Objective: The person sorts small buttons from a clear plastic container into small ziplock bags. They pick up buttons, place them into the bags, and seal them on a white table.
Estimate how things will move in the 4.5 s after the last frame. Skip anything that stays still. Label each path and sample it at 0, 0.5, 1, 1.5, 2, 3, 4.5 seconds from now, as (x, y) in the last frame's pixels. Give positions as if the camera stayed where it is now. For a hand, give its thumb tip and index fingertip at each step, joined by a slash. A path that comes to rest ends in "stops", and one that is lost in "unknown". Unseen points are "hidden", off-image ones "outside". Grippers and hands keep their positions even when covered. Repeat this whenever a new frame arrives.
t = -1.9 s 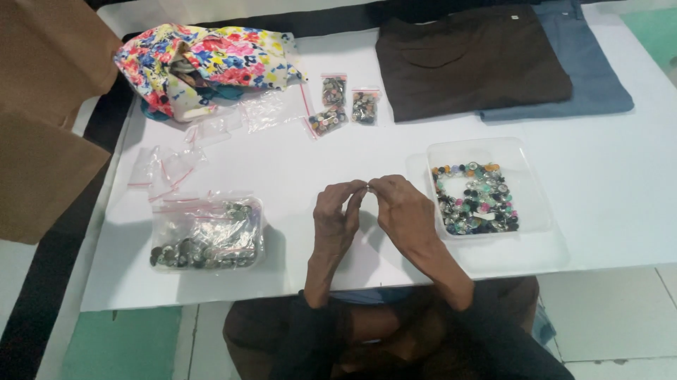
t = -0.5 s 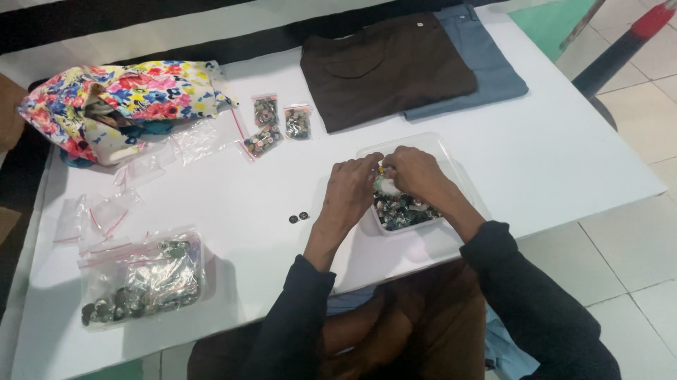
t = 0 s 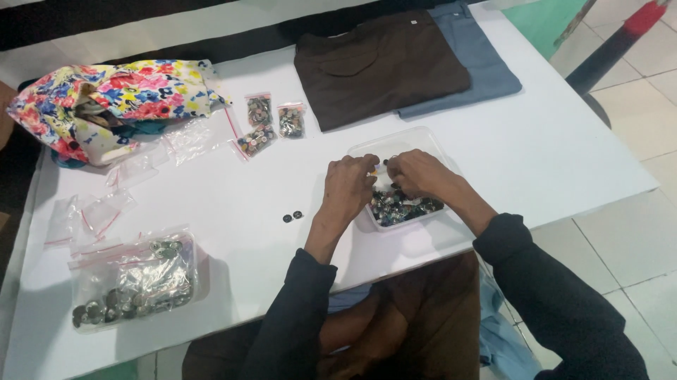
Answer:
left hand: (371, 178)/(377, 164) (385, 177)/(385, 162) (380, 176)/(383, 171) (382, 177)/(384, 172) (380, 175)/(381, 171) (380, 178)/(381, 173) (391, 167)/(392, 163)
right hand: (397, 179)/(395, 178) (388, 171)/(386, 165) (404, 169)/(402, 164) (399, 169)/(392, 167) (394, 167)/(389, 165) (398, 183)/(390, 174) (398, 162)/(388, 159)

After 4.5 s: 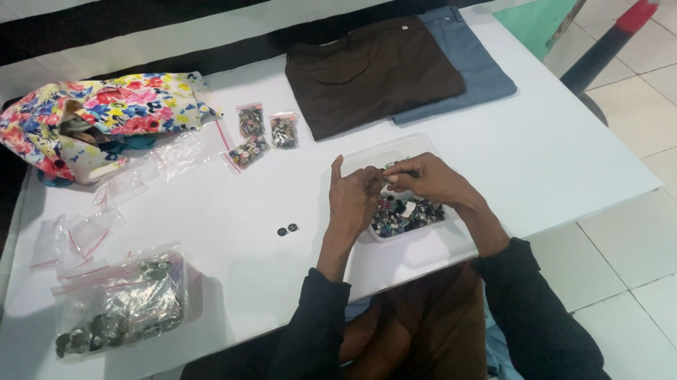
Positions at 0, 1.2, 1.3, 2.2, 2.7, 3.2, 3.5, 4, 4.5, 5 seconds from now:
round silver metal button: (387, 178) (296, 240) (295, 240) (299, 239) stops
left hand: (382, 182)/(383, 178) (284, 254)/(279, 250) (282, 256)/(279, 251) (279, 257)/(273, 249) (277, 254)/(270, 246) (279, 249)/(273, 243) (277, 253)/(270, 244) (277, 253)/(265, 237) (277, 252)/(262, 237) (382, 209)/(389, 201)
right hand: (389, 177)/(379, 174) (293, 246)/(280, 243) (296, 249)/(282, 245) (291, 252)/(287, 231) (292, 249)/(289, 230) (294, 245)/(290, 230) (295, 246)/(292, 229) (298, 246)/(293, 221) (298, 246)/(295, 221) (403, 179)/(399, 173)

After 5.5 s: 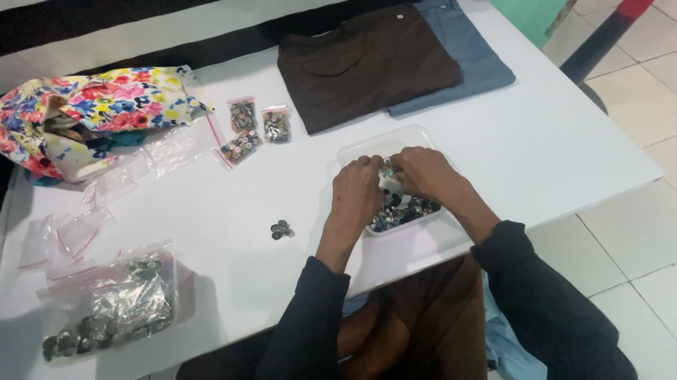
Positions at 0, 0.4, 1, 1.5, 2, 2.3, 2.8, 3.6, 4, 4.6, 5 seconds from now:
left hand: (373, 186)/(379, 170) (377, 178)/(379, 166) (377, 179)/(383, 168) (378, 175)/(385, 170) stops
right hand: (399, 175)/(397, 171) (401, 174)/(396, 168) (396, 168)/(381, 154) (403, 144)/(405, 146) (405, 154)/(407, 148) (396, 163)/(397, 146) (397, 170)/(390, 163) (394, 182)/(386, 178) (392, 162)/(389, 163) (397, 179)/(388, 172) (395, 173)/(385, 169)

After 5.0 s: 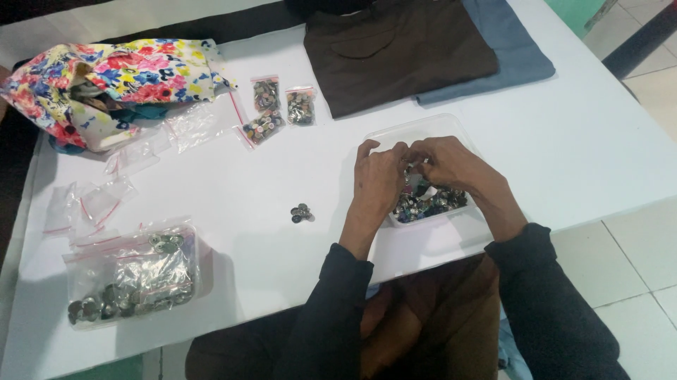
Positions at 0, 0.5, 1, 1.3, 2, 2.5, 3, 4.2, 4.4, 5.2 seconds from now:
small clear ziplock bag with red seal: (139, 155) (139, 155) (139, 155) (139, 155) (139, 155) (139, 155) (139, 155) (139, 155) (177, 189) (226, 198)
small clear ziplock bag with red seal: (125, 161) (125, 161) (125, 161) (125, 161) (125, 161) (125, 161) (125, 161) (125, 161) (125, 161) (214, 203)
left hand: (398, 164)/(404, 160) (394, 163)/(402, 158) (396, 157)/(405, 149) (351, 205)/(355, 200) (287, 251)/(276, 240) (288, 246)/(278, 237) (242, 249)/(244, 237) (200, 236)/(160, 227) (201, 240)/(156, 229) (236, 223)/(215, 222)
right hand: (416, 166)/(407, 161) (413, 158)/(405, 151) (413, 146)/(403, 134) (364, 193)/(351, 193) (299, 248)/(298, 228) (292, 249)/(294, 225) (282, 246)/(277, 232) (157, 196)/(141, 183) (175, 188)/(169, 189) (227, 197)/(222, 195)

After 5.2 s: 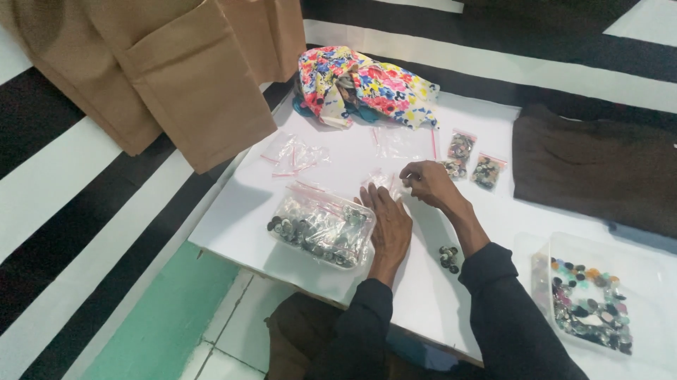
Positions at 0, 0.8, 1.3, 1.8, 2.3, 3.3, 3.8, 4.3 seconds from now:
small clear ziplock bag with red seal: (392, 183) (419, 186) (475, 227) (477, 239) (464, 238) (493, 230) (488, 240) (487, 244)
small clear ziplock bag with red seal: (376, 182) (386, 183) (410, 174) stops
left hand: (398, 204)/(383, 194) (410, 198)/(398, 174) (460, 230)/(457, 228) (450, 238)/(446, 228) (443, 222)/(440, 220) (465, 252)/(468, 242) (461, 242)/(464, 237) (465, 248)/(472, 226)
right hand: (405, 181)/(399, 177) (427, 189)/(424, 186) (472, 237)/(469, 232) (483, 239)/(478, 236) (469, 242)/(465, 241) (473, 242)/(470, 241) (480, 249)/(490, 234) (490, 266)/(476, 255)

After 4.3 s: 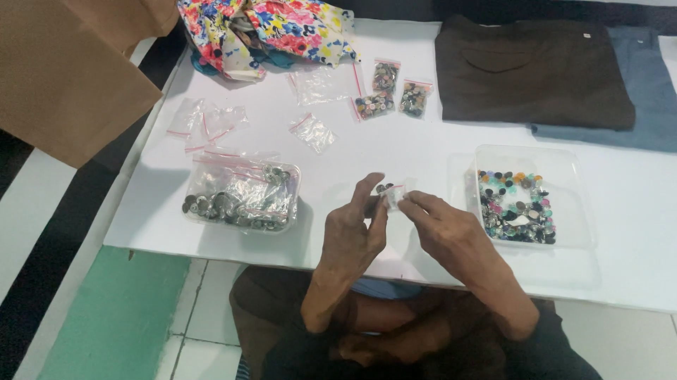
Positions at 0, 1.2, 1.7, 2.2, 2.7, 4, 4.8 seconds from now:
small clear ziplock bag with red seal: (395, 197) (352, 191) (360, 188) (379, 188) (378, 189) (370, 181) (350, 176)
left hand: (384, 202)/(386, 178) (341, 199)/(347, 194) (348, 196)/(354, 189) (367, 195)/(373, 181) (370, 194)/(375, 178) (356, 189)/(362, 177) (339, 185)/(340, 172)
right hand: (417, 212)/(401, 205) (399, 203)/(391, 194) (387, 203)/(385, 195) (395, 185)/(387, 180) (388, 185)/(382, 181) (399, 180)/(395, 166) (391, 182)/(385, 173)

